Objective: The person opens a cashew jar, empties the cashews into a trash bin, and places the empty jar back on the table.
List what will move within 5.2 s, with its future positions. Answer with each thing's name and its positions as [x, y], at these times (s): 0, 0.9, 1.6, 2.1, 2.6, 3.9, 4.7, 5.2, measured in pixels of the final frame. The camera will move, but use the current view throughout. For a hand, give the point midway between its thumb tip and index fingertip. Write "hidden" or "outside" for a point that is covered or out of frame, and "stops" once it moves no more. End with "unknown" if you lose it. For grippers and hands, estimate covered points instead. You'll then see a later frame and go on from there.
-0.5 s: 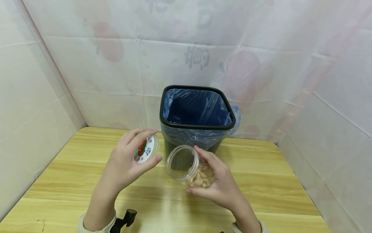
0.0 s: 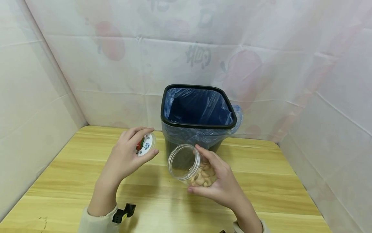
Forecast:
round jar lid with white label: [145, 144] [144, 148] [143, 152] [144, 156] [144, 159] [142, 165] stops
left hand: [161, 141] [157, 146] [155, 150] [154, 155] [154, 160] [156, 152] [183, 128] [188, 126]

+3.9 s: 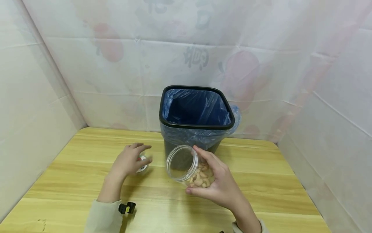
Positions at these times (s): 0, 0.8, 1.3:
left hand: [155, 153] [181, 129] [186, 127]

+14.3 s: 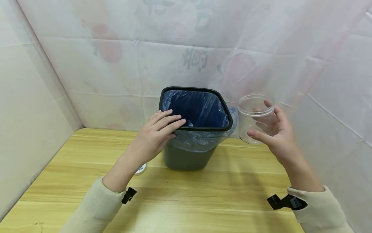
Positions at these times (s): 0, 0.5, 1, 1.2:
clear plastic jar: [255, 119] [254, 126] [251, 139] [249, 143]
right hand: [264, 117] [263, 126] [257, 139] [256, 142]

